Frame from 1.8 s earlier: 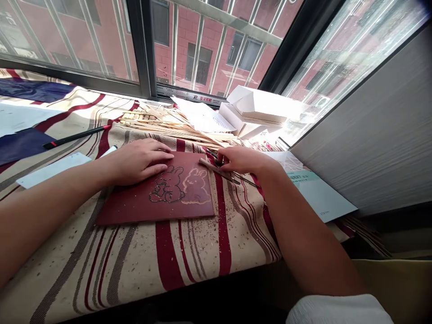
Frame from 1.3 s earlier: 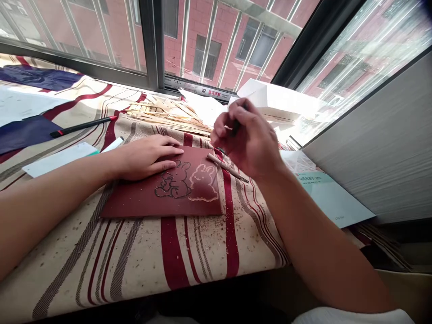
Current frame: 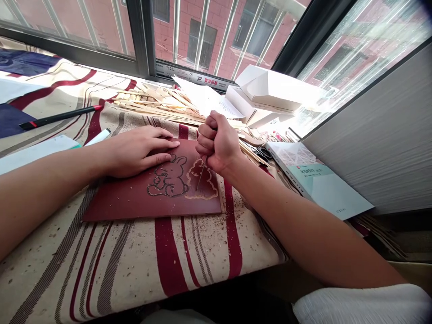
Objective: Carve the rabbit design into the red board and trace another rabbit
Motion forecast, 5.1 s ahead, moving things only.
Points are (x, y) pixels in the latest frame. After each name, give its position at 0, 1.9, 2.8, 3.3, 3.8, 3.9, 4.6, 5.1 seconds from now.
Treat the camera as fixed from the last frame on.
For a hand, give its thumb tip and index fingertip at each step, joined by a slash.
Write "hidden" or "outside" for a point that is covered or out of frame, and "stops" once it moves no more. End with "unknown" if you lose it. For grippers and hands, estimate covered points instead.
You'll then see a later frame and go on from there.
white paper with rabbit drawings: (15, 89) hidden (192, 69) (204, 66) (211, 69) (216, 73) (237, 76) (226, 96)
dark blue carbon paper sheet: (13, 120) (13, 120) outside outside (48, 135) (62, 135) (119, 159) (129, 159)

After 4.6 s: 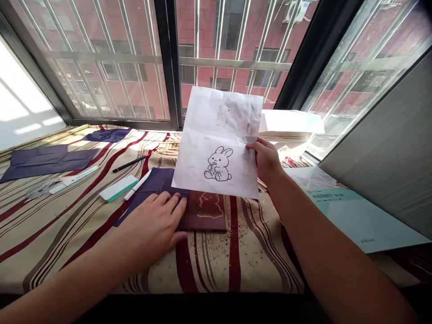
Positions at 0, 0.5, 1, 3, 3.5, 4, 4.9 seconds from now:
white paper with rabbit drawings: (219, 141) (214, 152) (206, 159) (234, 158) (205, 106) (187, 176) (175, 192)
dark blue carbon paper sheet: (159, 189) (163, 189) (162, 187) (176, 203) (164, 198) hidden hidden
left hand: (177, 232)/(185, 202) (175, 228)/(182, 204) (182, 228)/(191, 208) (161, 208)/(166, 198) (147, 209)/(142, 202) (151, 208)/(144, 200) (148, 195)/(154, 190)
right hand: (244, 147)/(243, 141) (239, 149)/(236, 142) (232, 151)/(229, 144) (254, 142)/(252, 141) (250, 100)/(235, 105) (206, 145)/(203, 151) (198, 166)/(202, 173)

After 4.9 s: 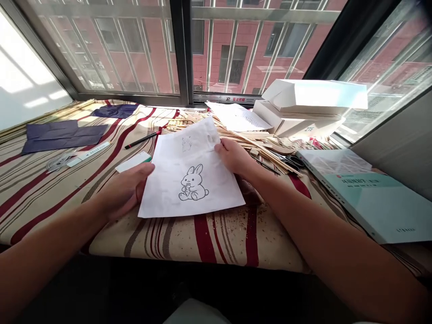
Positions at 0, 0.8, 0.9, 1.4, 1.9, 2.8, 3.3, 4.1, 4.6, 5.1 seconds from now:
white paper with rabbit drawings: (190, 169) (184, 173) (182, 171) (180, 171) (181, 171) (185, 167) (182, 172) (187, 169) stops
left hand: (164, 170)/(168, 167) (168, 188)/(169, 171) (166, 189)/(168, 171) (163, 191)/(169, 171) (167, 190)/(171, 169) (165, 188)/(168, 165) (161, 191)/(168, 162) (186, 202)/(196, 181) (193, 199)/(203, 183) (185, 199)/(200, 191)
right hand: (214, 144)/(218, 151) (197, 163)/(189, 157) (181, 196)/(175, 191) (181, 202)/(169, 191) (187, 199)/(175, 193) (185, 232)/(179, 197) (188, 216)/(183, 198) (191, 215)/(186, 199) (224, 203)/(206, 194) (215, 201)/(203, 196)

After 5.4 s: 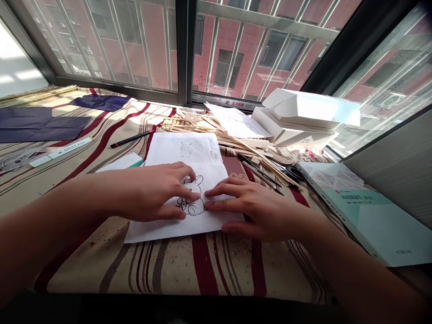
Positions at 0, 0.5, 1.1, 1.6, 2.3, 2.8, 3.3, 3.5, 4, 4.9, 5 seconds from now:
white paper with rabbit drawings: (182, 178) (190, 177) (197, 175) (199, 172) (201, 168) (197, 179) (192, 184) (193, 188) stops
left hand: (184, 219)/(198, 207) (188, 226)/(200, 201) (180, 228)/(192, 209) (177, 228)/(195, 209) (164, 223)/(179, 221) (186, 229)/(205, 204) (186, 234)/(207, 209) (188, 242)/(208, 214) (191, 250)/(209, 217) (194, 227)/(206, 221) (195, 226)/(207, 221)
right hand: (219, 228)/(203, 210) (234, 202)/(212, 195) (225, 184)/(203, 173) (218, 191)/(192, 187) (231, 187)/(187, 194) (234, 219)/(211, 203) (222, 234)/(206, 212) (225, 244)/(207, 219) (221, 227)/(214, 219) (211, 225)/(211, 214) (210, 225)/(211, 214)

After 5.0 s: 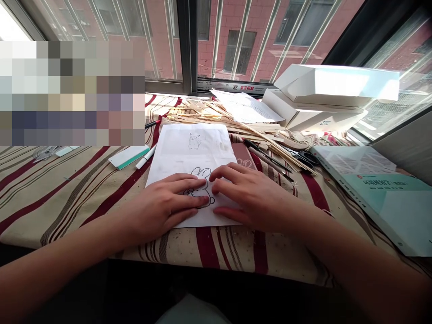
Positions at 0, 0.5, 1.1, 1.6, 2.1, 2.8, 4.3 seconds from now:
white paper with rabbit drawings: (194, 169) (193, 167) (191, 166) (187, 169) (178, 172) stops
left hand: (198, 207)/(210, 204) (201, 206)/(210, 207) (191, 202)/(206, 200) (181, 197)/(205, 171) (190, 194)/(207, 174) (178, 199)/(201, 178) (177, 207)/(201, 182)
right hand: (213, 207)/(214, 197) (211, 208)/(209, 196) (208, 206)/(208, 193) (207, 207)/(209, 192) (212, 204)/(209, 198) (209, 206)/(202, 194) (203, 207)/(198, 195)

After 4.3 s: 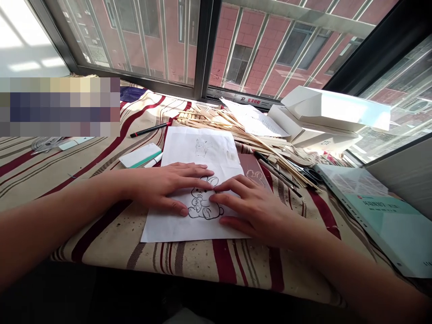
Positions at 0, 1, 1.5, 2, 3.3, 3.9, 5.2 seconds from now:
black and red pen: (150, 130) (150, 130) (147, 125) (226, 169) (225, 173) (226, 172) (227, 170)
left hand: (190, 215)/(213, 190) (192, 218)/(218, 183) (192, 217)/(219, 184) (190, 214)/(214, 187) (196, 204)/(222, 186) (199, 203)/(216, 191) (196, 204)/(209, 190)
right hand: (218, 217)/(211, 203) (195, 167)/(192, 168) (151, 124)/(152, 119) (229, 168)/(212, 174) (186, 208)/(199, 202) (186, 206)/(199, 201) (193, 205)/(204, 204)

